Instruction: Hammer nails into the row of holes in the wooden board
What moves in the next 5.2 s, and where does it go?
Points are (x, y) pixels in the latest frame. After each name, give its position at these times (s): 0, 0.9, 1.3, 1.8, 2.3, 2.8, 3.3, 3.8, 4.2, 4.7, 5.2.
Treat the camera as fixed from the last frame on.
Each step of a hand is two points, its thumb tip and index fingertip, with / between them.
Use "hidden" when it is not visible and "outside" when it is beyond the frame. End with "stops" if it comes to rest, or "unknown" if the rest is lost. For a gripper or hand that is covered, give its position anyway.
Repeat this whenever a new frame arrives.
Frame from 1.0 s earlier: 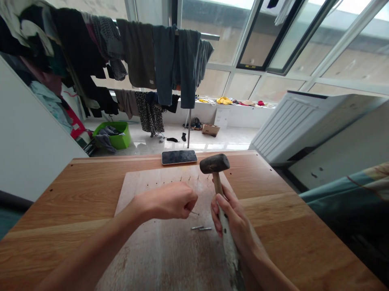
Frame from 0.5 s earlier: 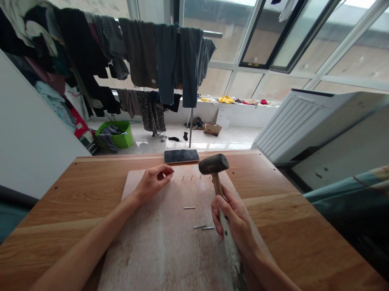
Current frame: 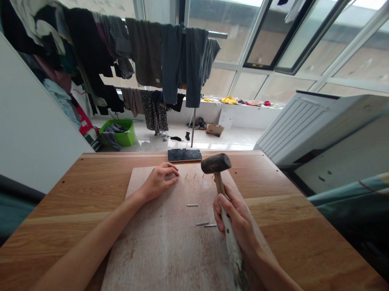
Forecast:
black-headed hammer with wooden handle: (223, 205) (202, 205) (201, 208) (219, 203) (216, 204) (214, 206) (195, 206) (194, 209) (220, 203) (219, 204) (214, 205)
steel nail: (192, 205) (192, 205) (192, 205) (184, 195) (177, 186) (171, 178) stops
steel nail: (202, 224) (202, 224) (202, 224) (202, 224) (202, 224) (202, 224) (202, 224) (202, 224) (202, 224) (179, 198) (160, 177)
left hand: (177, 178)/(179, 178) (177, 178)/(179, 179) (176, 178)/(179, 179) (198, 206)/(200, 208) (178, 184)/(184, 185) (170, 178)/(174, 178) (170, 178)/(174, 174) (169, 179)/(173, 173) (197, 216)/(197, 212) (199, 225)/(203, 227) (161, 177)/(164, 177)
right hand: (218, 194)/(212, 182) (193, 197)/(189, 182) (193, 199)/(189, 184) (214, 193)/(210, 179) (210, 195)/(207, 180) (210, 196)/(206, 181) (186, 200)/(183, 181) (183, 201)/(181, 184) (214, 191)/(213, 177) (212, 194)/(211, 179) (208, 197)/(207, 179)

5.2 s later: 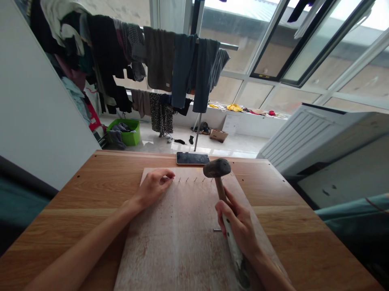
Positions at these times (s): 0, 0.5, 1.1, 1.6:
black-headed hammer with wooden handle: (224, 209) (199, 210) (211, 209) (241, 209)
left hand: (172, 179)/(175, 178) (172, 181)/(176, 175) (173, 181)/(177, 173) (230, 247)/(230, 240)
right hand: (220, 201)/(217, 184) (190, 203)/(187, 184) (204, 201)/(200, 185) (235, 198)/(231, 185)

